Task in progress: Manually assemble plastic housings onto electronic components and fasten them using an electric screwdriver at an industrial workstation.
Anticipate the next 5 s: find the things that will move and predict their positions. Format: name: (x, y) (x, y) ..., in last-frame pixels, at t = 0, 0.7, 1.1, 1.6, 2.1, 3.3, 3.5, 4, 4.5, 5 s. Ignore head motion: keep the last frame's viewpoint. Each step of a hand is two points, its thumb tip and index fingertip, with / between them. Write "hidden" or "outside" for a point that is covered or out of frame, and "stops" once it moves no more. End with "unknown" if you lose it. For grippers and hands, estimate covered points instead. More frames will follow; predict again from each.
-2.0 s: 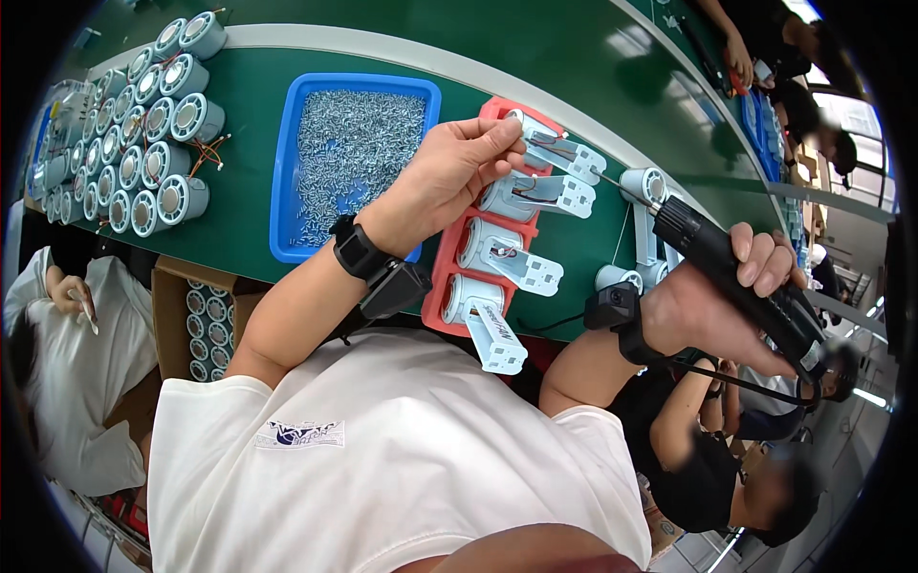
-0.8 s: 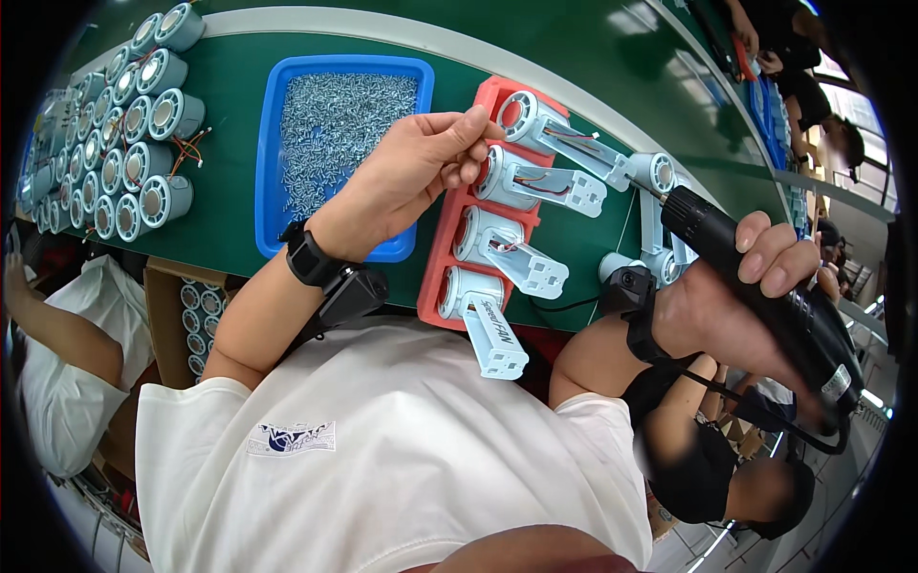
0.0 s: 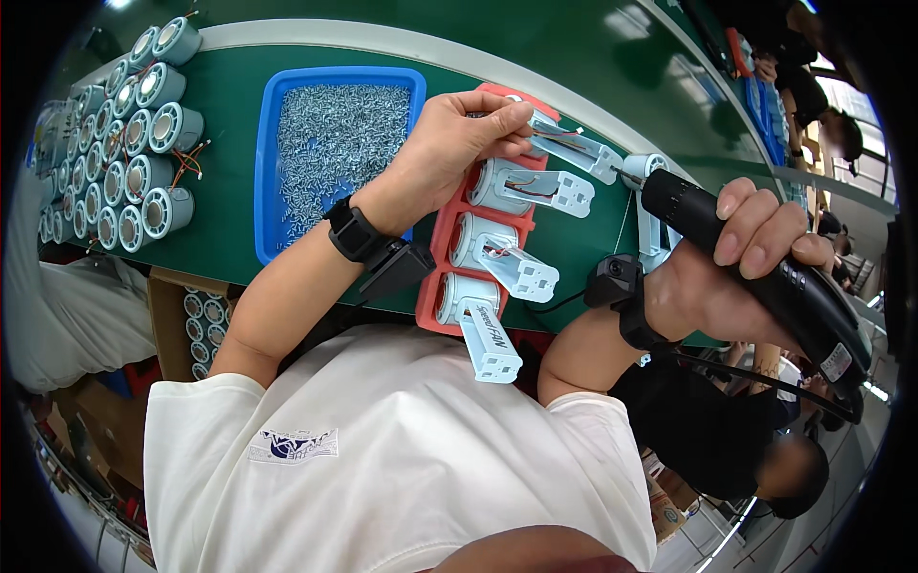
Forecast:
black electric screwdriver: (749, 265) (753, 267) (760, 255) (756, 250) (750, 265) (744, 272) (777, 313) (790, 402) (728, 322) (739, 353)
left hand: (524, 105)/(529, 113) (513, 103)/(535, 130) (438, 104)/(468, 132) (502, 100)/(510, 107) (517, 102)/(523, 111) (451, 120)/(470, 139) (455, 131)/(471, 144) (492, 143)/(501, 150) (496, 163)/(505, 173) (415, 154)/(447, 176)
right hand: (813, 384)/(808, 256) (814, 361)/(818, 276) (831, 376)/(829, 241) (828, 368)/(810, 214) (821, 348)/(817, 270) (819, 379)/(788, 255) (836, 423)/(843, 337) (827, 494)/(841, 447) (796, 392)/(794, 332) (804, 441)/(814, 356)

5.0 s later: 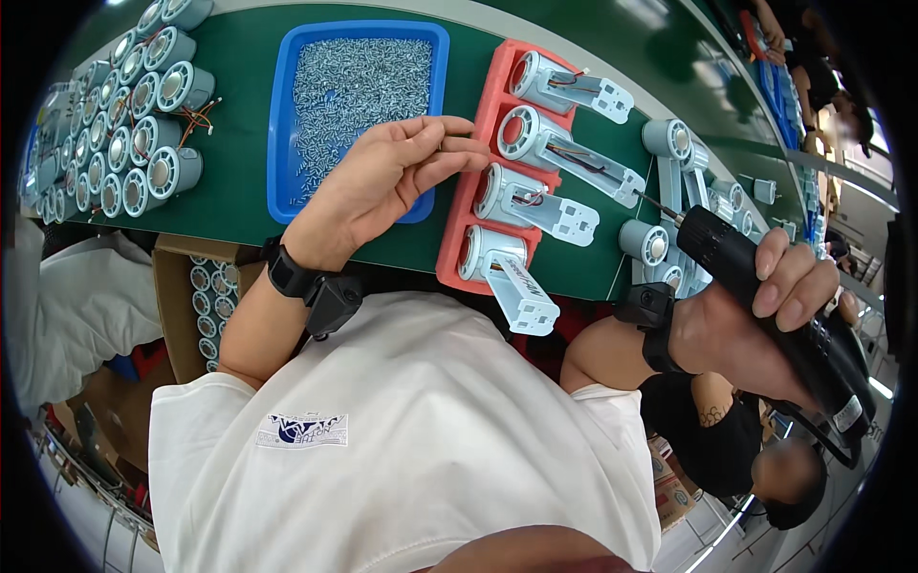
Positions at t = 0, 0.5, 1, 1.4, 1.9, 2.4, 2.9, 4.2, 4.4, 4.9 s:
black electric screwdriver: (775, 308) (762, 300) (762, 304) (775, 304) (769, 293) (764, 295) (770, 285) (760, 289) (754, 299) (779, 437)
left hand: (438, 104)/(471, 128) (517, 97)/(528, 117) (520, 122)/(530, 129) (517, 113)/(527, 118) (520, 134)/(542, 141) (437, 116)/(471, 139) (501, 109)/(525, 124) (421, 161)/(442, 189) (460, 166)/(471, 182) (499, 160)/(509, 166)
right hand: (837, 402)/(848, 308) (817, 413)/(811, 313) (822, 381)/(824, 322) (833, 383)/(840, 323) (837, 368)/(846, 305) (827, 417)/(834, 297) (817, 417)/(831, 288) (825, 411)/(816, 312) (821, 419)/(810, 309) (810, 485)/(806, 483)

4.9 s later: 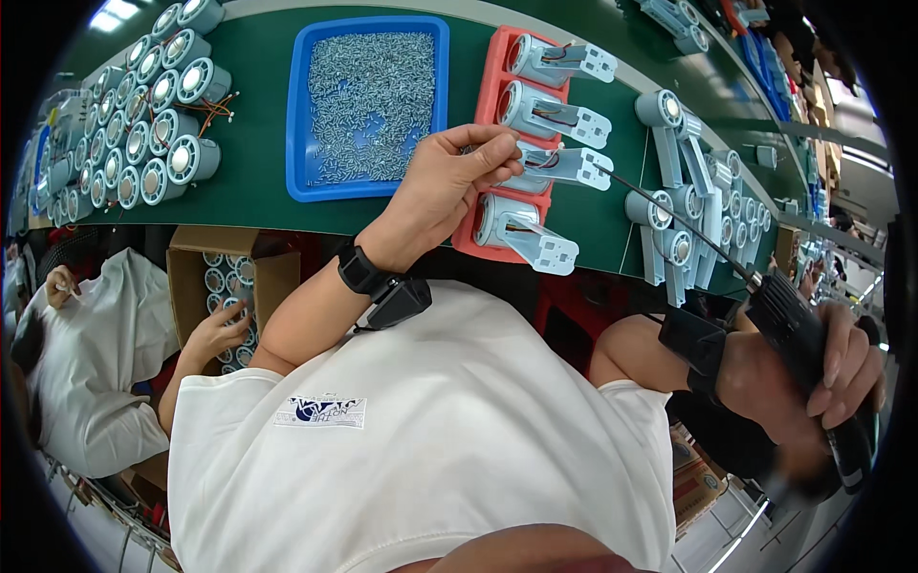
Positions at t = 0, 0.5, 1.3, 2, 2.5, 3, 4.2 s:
black electric screwdriver: (810, 365) (768, 292) (759, 289) (743, 279) (753, 294) (764, 286) (752, 285)
left hand: (505, 130)/(515, 138) (506, 141)/(517, 148) (427, 153)/(464, 174) (506, 144)/(517, 155) (512, 149)/(522, 156) (495, 156)/(515, 171) (503, 141)/(514, 158)
right hand: (851, 409)/(848, 407) (843, 357)/(828, 307) (839, 380)/(820, 282) (829, 377)/(801, 277) (827, 378)/(814, 305) (833, 384)/(836, 296) (829, 365)/(816, 288)

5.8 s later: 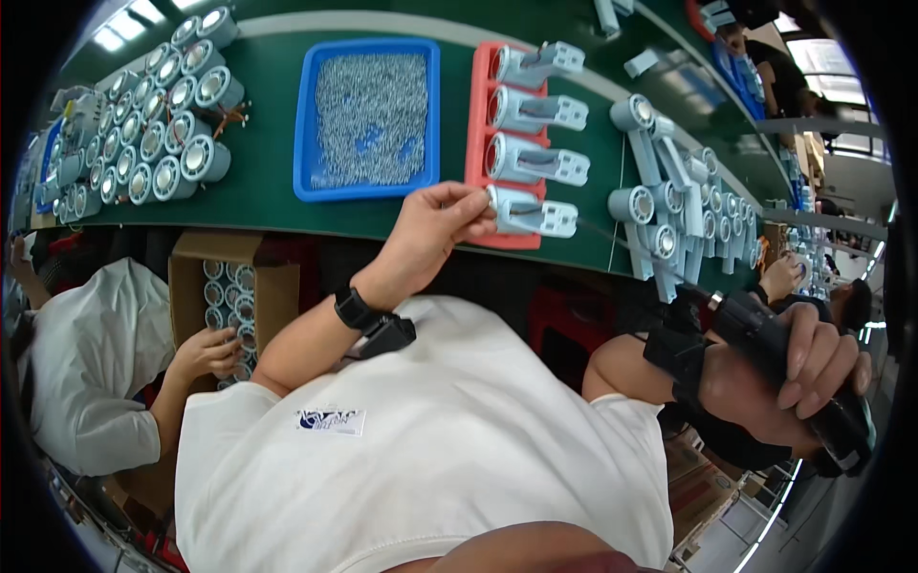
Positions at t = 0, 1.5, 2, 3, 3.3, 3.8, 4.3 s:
black electric screwdriver: (792, 372) (721, 305) (726, 315) (740, 319) (730, 304) (721, 296) (706, 277)
left hand: (478, 192)/(488, 201) (496, 207)/(513, 222) (433, 224)/(459, 247) (493, 197)/(505, 205) (485, 215)/(502, 221) (429, 229)/(451, 236) (474, 207)/(483, 218)
right hand: (845, 426)/(847, 391) (808, 354)/(786, 302) (800, 421)/(779, 315) (797, 368)/(792, 306) (799, 337)/(784, 281) (818, 383)/(781, 286) (814, 361)/(755, 285)

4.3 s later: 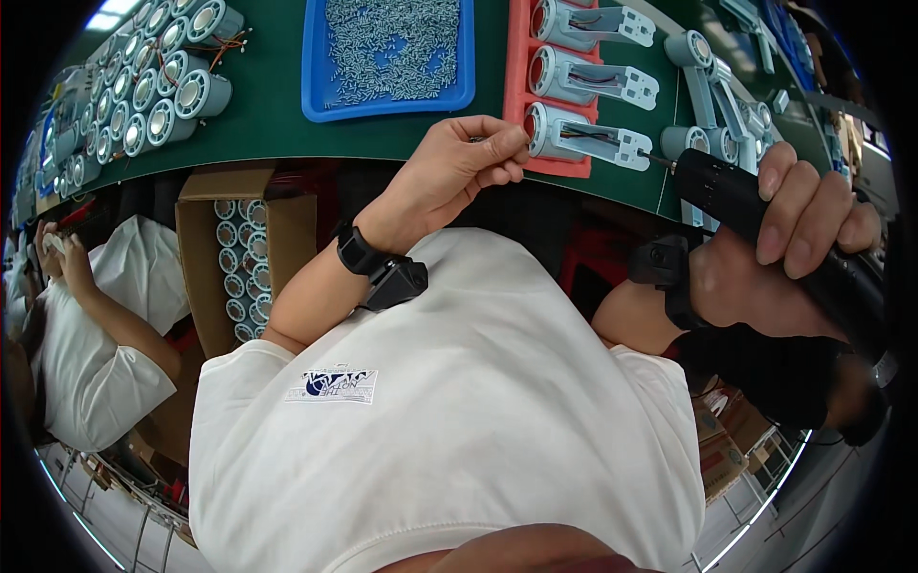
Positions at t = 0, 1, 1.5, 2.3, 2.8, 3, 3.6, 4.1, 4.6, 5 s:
black electric screwdriver: (786, 236) (795, 261) (804, 250) (808, 285) (805, 291) (809, 271) (826, 306) (789, 269) (778, 272) (877, 318)
left hand: (512, 123)/(522, 135) (521, 122)/(534, 127) (540, 121)/(565, 130) (534, 119)/(554, 141) (527, 117)/(546, 135) (524, 107)/(545, 124) (521, 135)/(512, 99) (566, 166)/(583, 124) (564, 165)/(578, 128) (495, 93)/(487, 71)
right hand: (872, 366)/(844, 262) (859, 333)/(860, 268) (871, 312)/(862, 249) (863, 397)/(868, 311) (860, 368)/(872, 312) (859, 350)/(871, 287) unknown

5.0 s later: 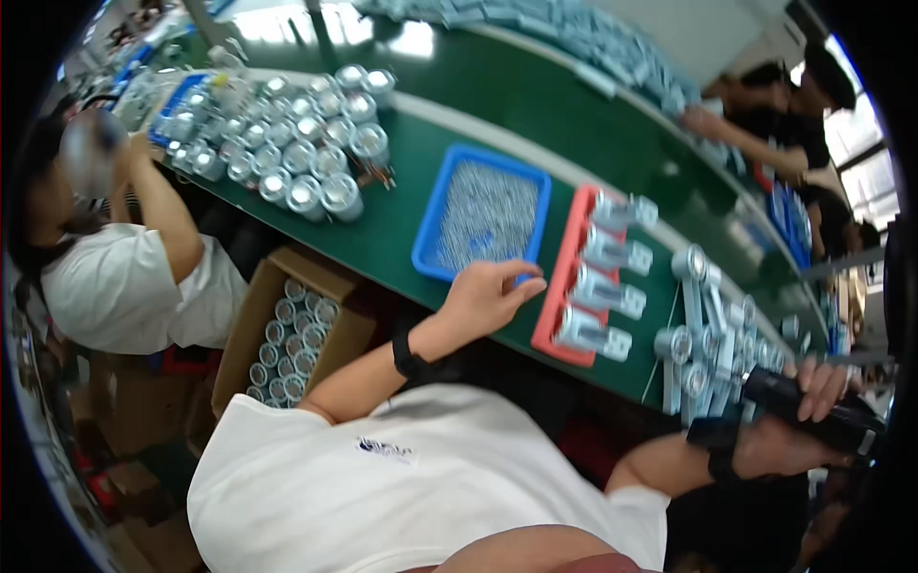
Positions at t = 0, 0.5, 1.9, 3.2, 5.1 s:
black electric screwdriver: (810, 408) (731, 294) stops
bunch of four light blue fan assemblies: (610, 272) (610, 272) (642, 236) (785, 458) hidden
red four-slot holder tray: (579, 272) (579, 272) (568, 282) (596, 279) (579, 293)
left hand: (538, 290)/(536, 272) (485, 228)/(496, 219) (550, 299)/(562, 280) (539, 349)/(538, 330) (139, 179)/(152, 178)
right hand: (855, 427)/(845, 384) (718, 341)/(753, 319) (652, 182)/(671, 168) (832, 441)/(836, 430) (672, 394)/(668, 345)

